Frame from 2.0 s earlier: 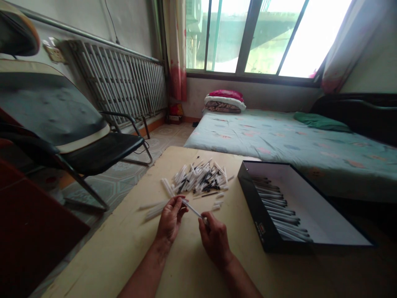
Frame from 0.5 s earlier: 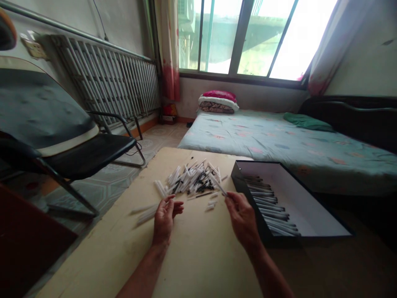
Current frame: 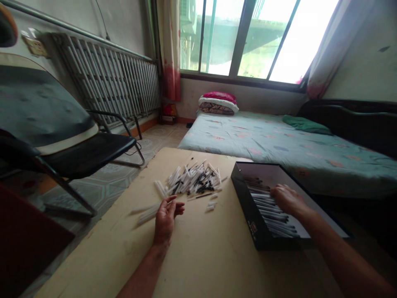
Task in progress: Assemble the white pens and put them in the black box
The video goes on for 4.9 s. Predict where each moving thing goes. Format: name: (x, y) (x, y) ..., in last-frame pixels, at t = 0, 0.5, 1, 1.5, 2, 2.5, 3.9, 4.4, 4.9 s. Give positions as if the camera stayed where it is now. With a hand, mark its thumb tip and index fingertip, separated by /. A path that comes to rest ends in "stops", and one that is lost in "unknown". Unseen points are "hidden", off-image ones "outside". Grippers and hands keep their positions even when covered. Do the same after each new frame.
white pen: (262, 190) (258, 182) hidden hidden hidden hidden hidden hidden hidden
white pen barrel: hidden hidden hidden hidden (195, 189) (190, 207) (177, 203) stops
thin ink refill: (201, 195) (201, 195) (201, 195) (201, 195) (201, 195) (201, 195) (215, 185) (205, 207) (193, 207)
left hand: (176, 201)/(176, 197) (177, 200)/(176, 197) (169, 202)/(168, 200) (167, 201)/(167, 199) (175, 202)/(175, 200) (189, 207)/(187, 201) (179, 203)/(178, 202) (178, 203)/(176, 203) (175, 204)/(175, 201)
right hand: (281, 199)/(273, 200) (270, 185)/(266, 185) (210, 207)/(206, 205) (187, 188)/(180, 184) (203, 202)/(195, 200) (200, 227)/(194, 224) (212, 194)/(212, 193) (205, 210)/(205, 207) (196, 212)/(193, 207)

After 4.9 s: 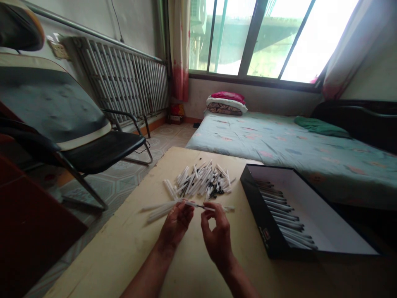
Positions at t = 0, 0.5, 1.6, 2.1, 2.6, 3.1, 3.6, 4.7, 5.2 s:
white pen barrel: (186, 202) (176, 199) (188, 203) (195, 206) stops
left hand: (185, 204)/(185, 201) (171, 198)/(171, 196) (188, 203)/(187, 200) (197, 207)/(194, 205) (197, 209)/(195, 207) stops
right hand: (208, 214)/(204, 208) (214, 213)/(210, 213) (212, 212)/(210, 216) (212, 219)/(212, 216) (215, 215)/(210, 221) (215, 215)/(211, 217) (214, 215)/(210, 220) (215, 215)/(211, 220) (215, 215)/(211, 227)

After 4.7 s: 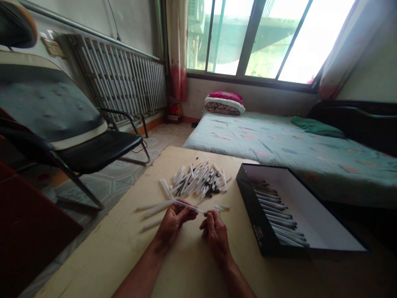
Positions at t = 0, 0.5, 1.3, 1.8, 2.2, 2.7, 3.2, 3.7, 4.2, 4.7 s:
white pen barrel: (190, 207) (191, 208) (214, 202) (237, 200) (235, 199) (228, 202) (211, 211) (210, 216) (204, 218) (201, 217)
left hand: (191, 208)/(189, 207) (192, 209)/(190, 208) (197, 208)/(196, 206) (228, 212)/(227, 196) (226, 199)/(229, 193) (203, 215)/(212, 211) (186, 219)/(191, 212) (188, 212)/(190, 210) (182, 204)/(182, 199) (186, 206)/(184, 203)
right hand: (209, 214)/(205, 219) (209, 214)/(205, 226) (221, 212)/(218, 211) (242, 214)/(238, 213) (241, 213)/(238, 213) (234, 214)/(233, 214) (222, 219)/(220, 218) (218, 222)/(215, 218) (217, 233)/(214, 227) (215, 231)/(213, 226)

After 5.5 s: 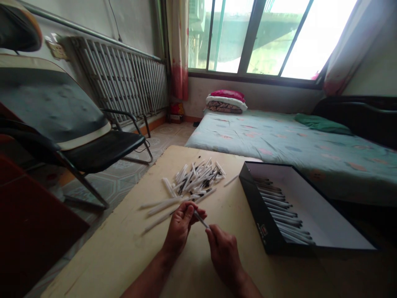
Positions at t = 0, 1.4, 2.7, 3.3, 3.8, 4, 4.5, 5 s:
white pen barrel: (201, 220) (273, 194) hidden hidden hidden hidden hidden hidden
pile of white and black pen parts: (198, 179) (198, 179) (190, 183) (192, 187) (191, 192) (189, 194) (187, 197) (189, 200)
left hand: (195, 207)/(196, 208) (196, 208)/(196, 206) (179, 226)/(176, 193) (180, 218)/(179, 189) (182, 209)/(187, 190) (181, 203)/(186, 186) (178, 197)/(182, 185) (160, 198)/(164, 192)
right hand: (209, 231)/(206, 239) (286, 203)/(281, 203) (205, 174)/(209, 169) (206, 186)/(209, 183) (202, 199)/(207, 194) (200, 203)/(205, 197) (191, 211)/(197, 201) (224, 208)/(221, 203)

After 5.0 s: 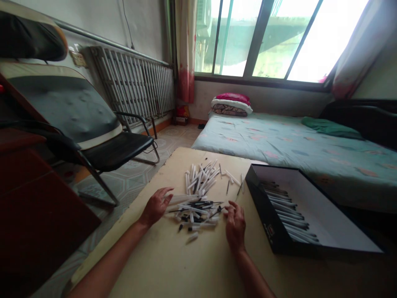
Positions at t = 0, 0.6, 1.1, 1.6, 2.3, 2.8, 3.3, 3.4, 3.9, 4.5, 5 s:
white pen barrel: hidden (186, 198) (181, 189) (182, 202) (179, 203) (179, 203) (182, 204) (183, 204) (188, 209) (193, 206) (198, 211)
thin ink refill: (239, 190) (239, 190) (239, 190) (240, 188) (220, 200) (204, 221) (209, 221) (210, 221) (212, 222) hidden hidden
left hand: (172, 196)/(175, 190) (179, 201)/(181, 198) (182, 191)/(183, 191) (189, 205)/(188, 207) (179, 202)/(180, 203) (184, 203)/(184, 205) (190, 208)/(190, 207) (191, 209)/(191, 208) (196, 212)/(196, 211) (192, 206)/(193, 204) (202, 213)/(203, 211)
right hand: (232, 207)/(228, 203) (230, 206)/(224, 208) (228, 208)/(224, 207) (236, 196)/(238, 194) (227, 211)/(226, 211) (211, 232)/(210, 232) (220, 226)/(218, 231) (221, 226)/(219, 230) (223, 224)/(221, 229) (230, 209)/(229, 211) (223, 205)/(220, 205)

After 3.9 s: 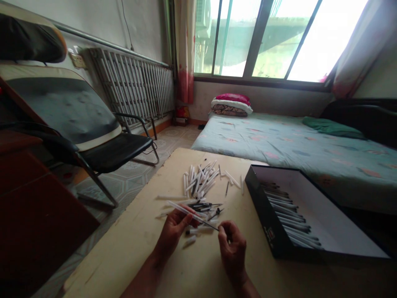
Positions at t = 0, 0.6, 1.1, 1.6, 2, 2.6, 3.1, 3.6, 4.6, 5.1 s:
white pen barrel: (185, 212) (191, 209) (196, 214) stops
small pen tip: hidden hidden hidden (220, 211) (218, 215) (216, 218) hidden hidden hidden hidden
left hand: (193, 215)/(194, 214) (190, 208)/(191, 207) (200, 216)/(201, 214) (201, 214)/(202, 211) (204, 214)/(204, 211) (206, 215)/(205, 214) stops
right hand: (221, 227)/(220, 232) (229, 212)/(228, 214) (222, 207)/(219, 207) (224, 211)/(222, 207) (219, 219)/(219, 219) (216, 220)/(216, 218) (220, 220)/(217, 232) (220, 220)/(215, 229) (217, 221)/(214, 225) (217, 221)/(214, 231)

